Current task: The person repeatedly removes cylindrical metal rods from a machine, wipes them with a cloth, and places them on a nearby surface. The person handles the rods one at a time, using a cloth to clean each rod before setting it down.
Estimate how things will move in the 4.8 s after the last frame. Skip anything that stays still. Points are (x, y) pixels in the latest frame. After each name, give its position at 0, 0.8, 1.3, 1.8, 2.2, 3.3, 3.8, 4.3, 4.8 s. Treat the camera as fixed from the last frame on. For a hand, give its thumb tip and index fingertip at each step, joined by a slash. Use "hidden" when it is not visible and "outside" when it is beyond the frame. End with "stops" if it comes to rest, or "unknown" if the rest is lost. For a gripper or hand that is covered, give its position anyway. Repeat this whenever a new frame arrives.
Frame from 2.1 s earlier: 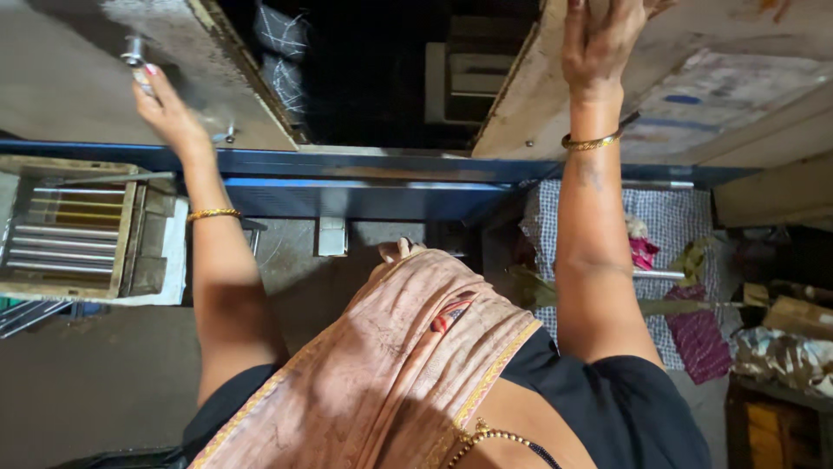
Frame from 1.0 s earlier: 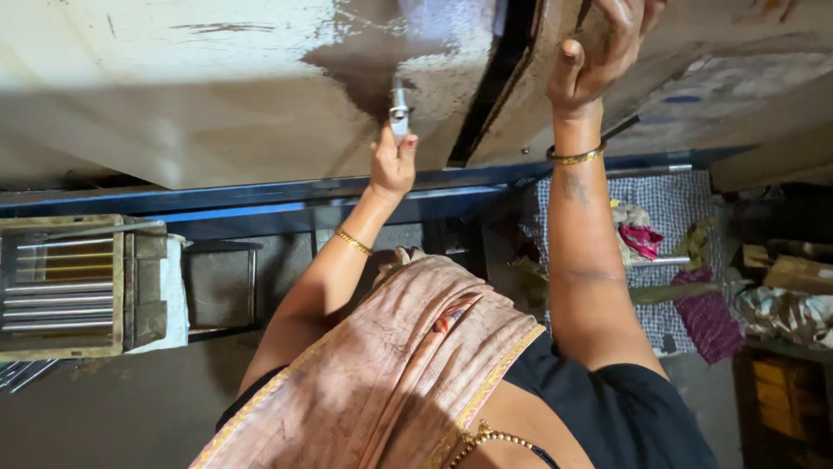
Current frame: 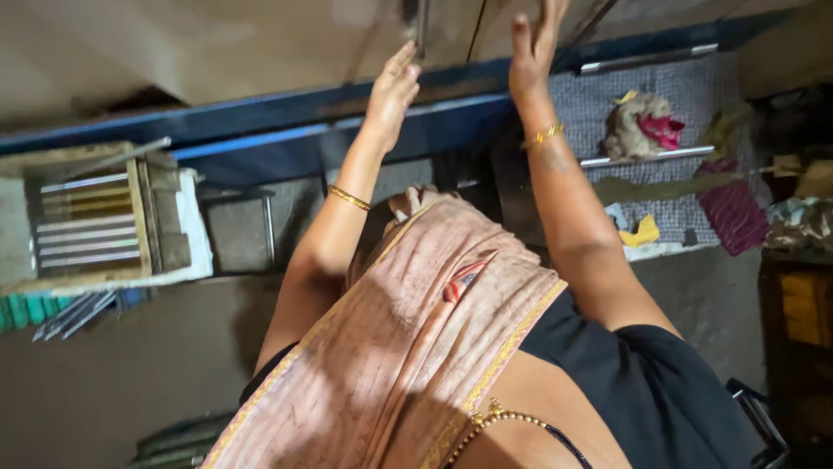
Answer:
beige and pink wiping cloth: (642, 128) (642, 128) (656, 129) (745, 93) (705, 82) (547, 173) (549, 189) (488, 235) (513, 232)
shiny hollow steel rod: (644, 156) (644, 156) (644, 156) (644, 156) (644, 156) (644, 156) (659, 152) (679, 173) (519, 158)
left hand: (411, 50)/(418, 27) (474, 170)/(490, 168) (548, 149)/(557, 149) (574, 144)/(577, 138) (622, 127)/(612, 82) (520, 154)/(529, 139) (522, 172)/(532, 156) (476, 193)/(489, 175) (513, 182)/(531, 162)
right hand: (523, 18)/outside (565, 168)/(563, 166) (599, 144)/(629, 131) (823, 59)/outside outside (611, 137)/(609, 148) (597, 139)/(592, 149) (643, 155)/(638, 164) (533, 231)/(539, 215)

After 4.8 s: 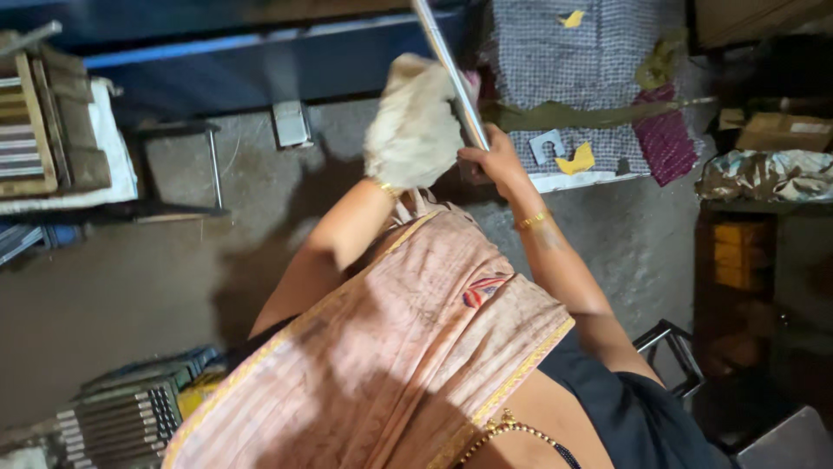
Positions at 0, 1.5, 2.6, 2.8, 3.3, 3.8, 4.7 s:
beige and pink wiping cloth: (416, 120) (283, 78) (362, 125) (404, 146) (406, 172) (436, 164) (403, 129)
shiny hollow steel rod: (449, 68) (379, 121) (366, 87) (378, 60) (387, 62) (348, 77) (287, 104)
left hand: (422, 72)/(441, 52) (225, 45)/(234, 14) (303, 91)/(328, 45) (364, 96)/(389, 47) (381, 90)/(413, 52) (300, 94)/(326, 87) (280, 81)/(293, 110)
right hand: (463, 149)/(471, 134) (443, 220)/(431, 201) (518, 105)/(452, 103) (545, 99)/(468, 63) (473, 155)/(438, 98) (426, 191)/(444, 163) (414, 161)/(430, 133)

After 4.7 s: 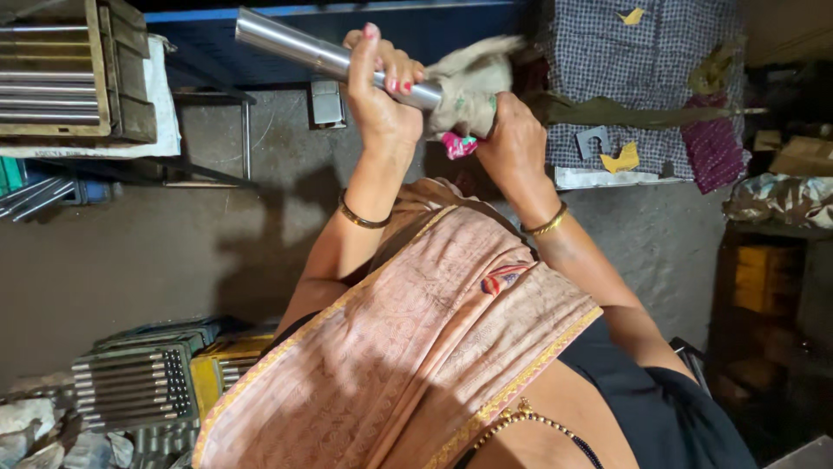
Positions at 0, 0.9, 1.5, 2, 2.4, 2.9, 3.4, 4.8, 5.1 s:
beige and pink wiping cloth: (469, 94) (492, 111) (553, 120) (732, 45) (670, 54) stops
shiny hollow steel rod: (349, 65) (377, 40) outside outside outside outside outside (532, 11) (523, 15)
left hand: (363, 27)/(368, 60) (407, 3)/(401, 35) outside outside outside outside (617, 34)/(605, 12) (410, 5)/(406, 6) (398, 47)/(402, 50)
right hand: (470, 131)/(490, 104) (466, 146)/(481, 130) (544, 140)/(545, 129) (723, 49)/(753, 23) (619, 49)/(595, 27) (579, 87)/(580, 68) (598, 77)/(604, 47) (651, 22)/outside outside

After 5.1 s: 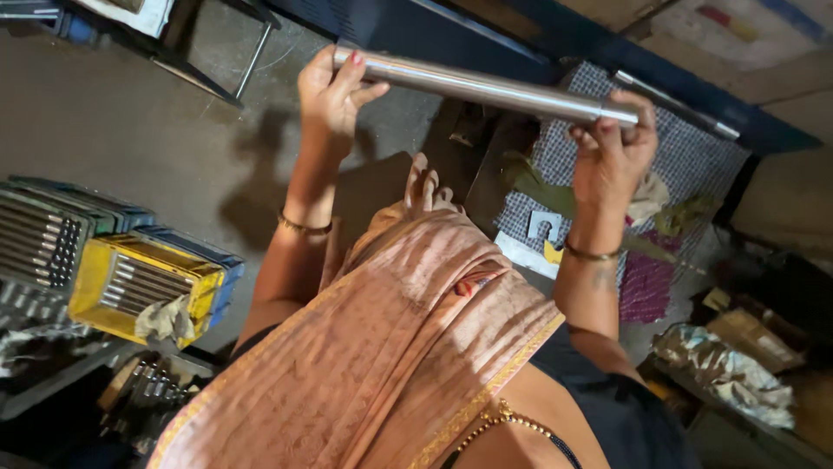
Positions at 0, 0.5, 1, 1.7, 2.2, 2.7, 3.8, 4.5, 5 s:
shiny hollow steel rod: (484, 89) (456, 194) (404, 204) (158, 276) (36, 255) outside (42, 353) (215, 263) (263, 214)
left hand: (355, 57)/(361, 62) (366, 211)/(374, 191) (359, 287)/(355, 275) (224, 327)/(210, 310) (142, 306)/(116, 305) (50, 290)/outside (67, 353)/(41, 377) (173, 247)/(183, 257) (215, 187)/(224, 208)
right hand: (607, 119)/(619, 99) (565, 162)/(558, 148) (464, 133)/(475, 118) (158, 256)/(117, 202) (34, 251)/(1, 230) outside (36, 382)/outside (263, 225)/(255, 218) (487, 174)/(501, 166)

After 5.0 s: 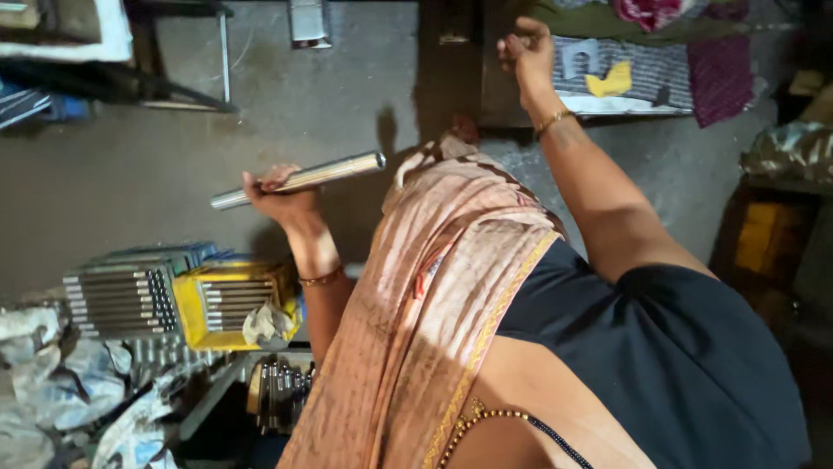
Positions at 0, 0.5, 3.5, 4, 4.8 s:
shiny hollow steel rod: (299, 180) (377, 42) hidden outside (559, 50)
thin stick wrapped in olive cloth: (625, 26) (629, 43) outside outside (657, 39)
left hand: (245, 171)/(262, 188) (328, 3)/(345, 28) unknown
right hand: (503, 31)/(516, 14) (706, 19)/(713, 24) outside outside outside

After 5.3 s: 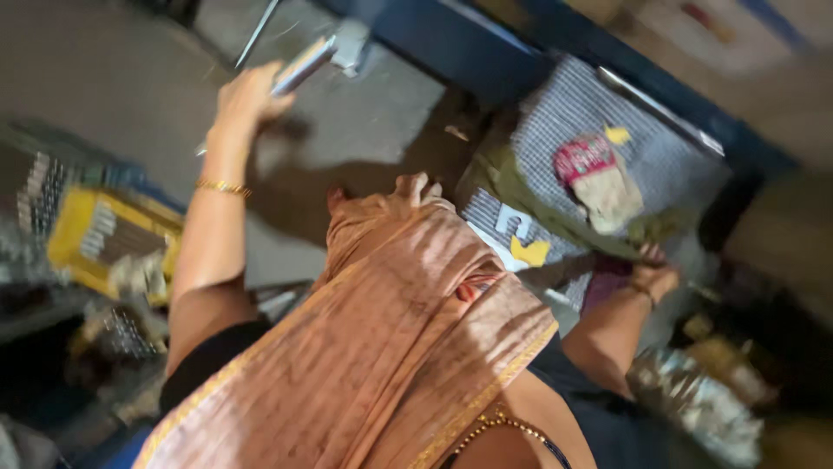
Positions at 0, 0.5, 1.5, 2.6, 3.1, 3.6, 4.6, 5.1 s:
shiny hollow steel rod: (267, 94) (290, 125) (22, 232) outside hidden hidden hidden hidden
thin stick wrapped in olive cloth: (573, 228) (531, 201) hidden hidden hidden hidden hidden hidden
yellow crate of steel rods: (115, 245) (115, 245) (115, 245) (115, 245) (104, 240) (173, 212) (218, 221) (238, 228)
left hand: (294, 99)/(283, 85) (298, 127)/(282, 118) (46, 229)/(34, 231) outside unknown
right hand: (693, 260)/(675, 246) (583, 99)/(596, 85) (138, 215)/(111, 209) outside outside/(7, 326) (78, 272)/(87, 268) (110, 263)/(107, 271) unknown

